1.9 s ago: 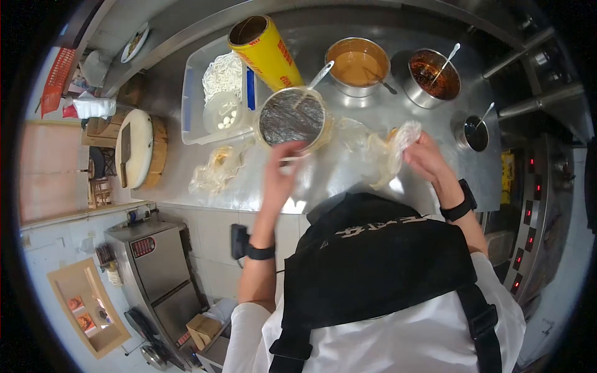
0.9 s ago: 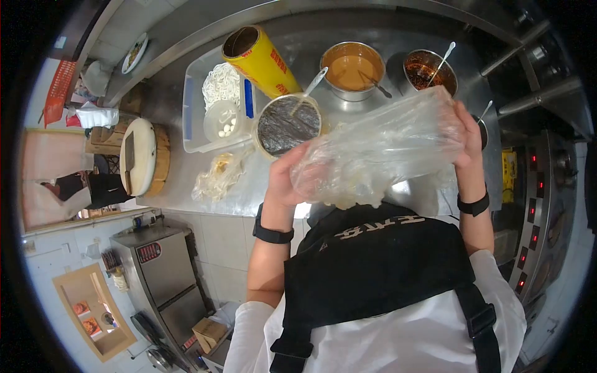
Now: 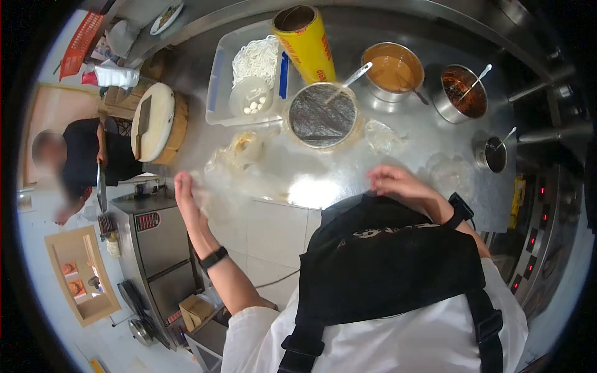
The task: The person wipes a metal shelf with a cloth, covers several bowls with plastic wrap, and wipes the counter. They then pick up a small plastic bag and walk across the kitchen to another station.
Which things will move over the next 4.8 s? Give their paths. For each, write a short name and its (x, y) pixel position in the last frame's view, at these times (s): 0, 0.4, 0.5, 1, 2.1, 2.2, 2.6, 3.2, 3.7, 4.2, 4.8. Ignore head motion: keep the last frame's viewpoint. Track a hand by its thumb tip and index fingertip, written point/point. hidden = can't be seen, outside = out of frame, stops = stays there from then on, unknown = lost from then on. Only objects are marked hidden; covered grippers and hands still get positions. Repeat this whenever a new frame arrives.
translucent stained plastic cover: (227, 185) (237, 165) stops
clear plastic bowl cover: (382, 136) (381, 138) (380, 137) (390, 172) (391, 145) (392, 136) (408, 139) (413, 170) (415, 139) (419, 144) (419, 144)
clear plastic bowl cover: (446, 172) (446, 172) (446, 172) (446, 172) (446, 172) (446, 172) (446, 172) (446, 172) (446, 172) (446, 172) (472, 188)
steel bowl of tan sauce: (392, 71) (392, 71) (392, 71) (392, 71) (392, 71) (392, 71) (403, 82) (415, 143) stops
left hand: (187, 174)/(186, 170) (229, 156)/(217, 148) (239, 157)/(227, 147) (339, 180)/(330, 152) (383, 147)/(390, 145) (388, 142)/(394, 140) (392, 147)/(398, 145) (380, 158)/(380, 156) (382, 113)/(384, 115) (372, 138)/(377, 141) (402, 183)/(404, 174)
right hand: (378, 180)/(371, 177) (389, 145)/(390, 139) (393, 145)/(392, 142) (404, 168)/(399, 135) (401, 103)/(399, 106) (397, 95)/(396, 98) (421, 105)/(419, 106) (444, 168)/(441, 161) (441, 118)/(439, 118) (454, 134)/(450, 129) (461, 194)/(462, 190)

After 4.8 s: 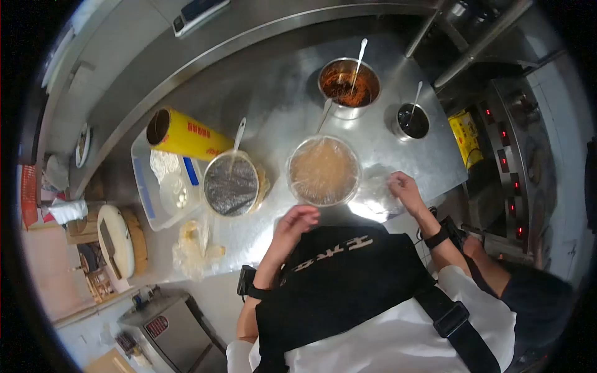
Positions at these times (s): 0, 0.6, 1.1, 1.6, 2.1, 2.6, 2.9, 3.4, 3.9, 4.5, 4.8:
clear plastic bowl cover: (378, 189) (355, 232) (372, 234) (368, 211) (358, 190) (334, 173) (388, 202) (429, 197) (387, 184) (382, 130) (377, 105)
steel bowl of red chili sauce: (349, 87) (349, 87) (349, 87) (349, 87) (350, 85) (354, 87) (378, 114) (386, 136) stops
small steel cup of dark sauce: (410, 122) (410, 122) (410, 122) (407, 110) (394, 78) stops
left hand: (311, 219)/(312, 208) (331, 215)/(342, 203) (312, 205)/(335, 197) (350, 210)/(354, 209) (326, 186)/(333, 188) (314, 173)/(312, 174) (373, 194)/(372, 195) (419, 188)/(421, 189) (359, 182)/(358, 183) (349, 129)/(346, 128) (348, 97)/(345, 96)
right hand: (390, 184)/(389, 180) (396, 195)/(390, 182) (409, 196)/(393, 196) (417, 123)/(409, 124) (379, 96)/(375, 98) (375, 105)/(376, 104) (394, 134)/(395, 137) (426, 172)/(416, 179) (415, 168)/(413, 167) (405, 112)/(406, 113) (397, 89)/(398, 90)

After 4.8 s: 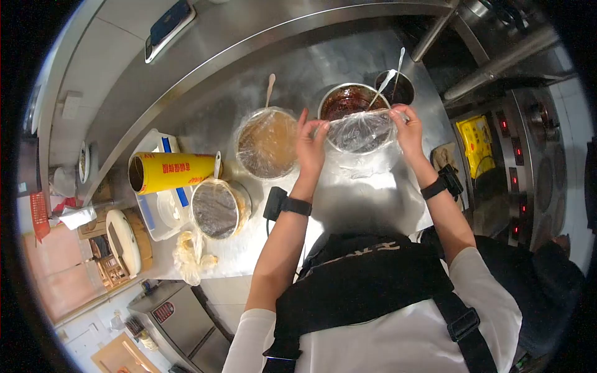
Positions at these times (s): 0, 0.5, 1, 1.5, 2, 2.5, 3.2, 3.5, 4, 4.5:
clear plastic bowl cover: (269, 143) (269, 143) (269, 143) (269, 143) (269, 143) (269, 143) (294, 81) (297, 57) stops
clear plastic bowl cover: (361, 138) (363, 162) (364, 179) (364, 182) (337, 79) (353, 40) stops
steel bowl of tan sauce: (269, 143) (269, 143) (269, 143) (269, 143) (269, 143) (269, 143) (294, 83) (297, 60) stops
steel bowl of red chili sauce: (355, 117) (362, 158) (364, 179) (364, 182) (336, 81) (353, 43) stops
plastic-covered bowl of dark sauce: (219, 208) (219, 208) (219, 208) (219, 208) (221, 206) (224, 206) (227, 205) (231, 187) (239, 93) (243, 77)
brown cleaning cloth: (445, 159) (445, 159) (445, 159) (445, 159) (445, 159) (445, 159) (445, 159) (445, 159) (446, 173) (340, 106)
left hand: (328, 126)/(324, 125) (325, 148)/(323, 150) (332, 158)/(333, 157) (290, 221)/(290, 215) (225, 240)/(223, 233) (225, 235)/(219, 232) (231, 234)/(221, 230) (234, 217)/(224, 211) (243, 110)/(234, 110) (265, 199)/(261, 190)
right hand: (391, 113)/(392, 113) (393, 131)/(393, 132) (377, 140)/(371, 143) (393, 199)/(387, 201) (351, 99)/(349, 99) (322, 107)/(325, 118) (324, 79)/(325, 81) (324, 104)/(324, 98) (436, 169)/(441, 159) (310, 119)/(304, 103)

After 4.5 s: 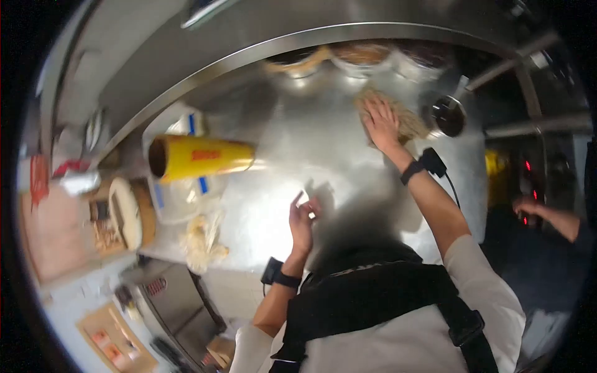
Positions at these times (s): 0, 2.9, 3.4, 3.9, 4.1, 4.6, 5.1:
crumpled sauce-stained plastic cover: (198, 236) hidden hidden hidden (238, 261) (271, 262) (238, 303)
translucent stained plastic cover: (202, 253) hidden hidden hidden (245, 263) (276, 266) (256, 296)
brown cleaning cloth: (392, 118) (299, 206) (299, 206) (299, 206) (299, 206) (462, 195) (276, 198)

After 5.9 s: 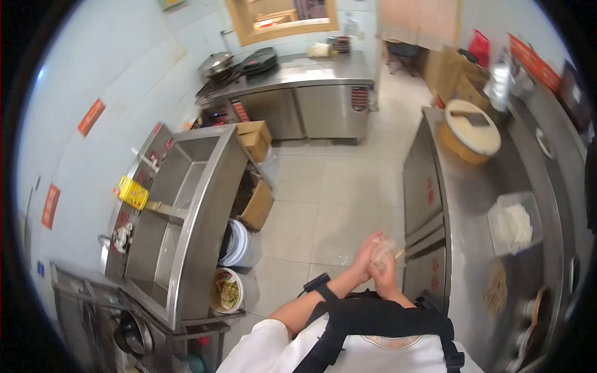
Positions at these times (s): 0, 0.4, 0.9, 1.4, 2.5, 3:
crumpled sauce-stained plastic cover: (382, 254) (294, 237) (256, 267) hidden hidden hidden
translucent stained plastic cover: (382, 254) (294, 237) (256, 267) hidden hidden hidden
left hand: (381, 243)/(387, 237) (288, 229)/(297, 226) (254, 266)/(257, 262) (226, 292)/(224, 292) (314, 136)/(314, 143) (360, 84)/(358, 88)
right hand: (378, 260)/(380, 248) (288, 236)/(286, 226) (260, 241)/(254, 237) (288, 236)/(288, 233) (351, 136)/(353, 139) (387, 99)/(389, 100)

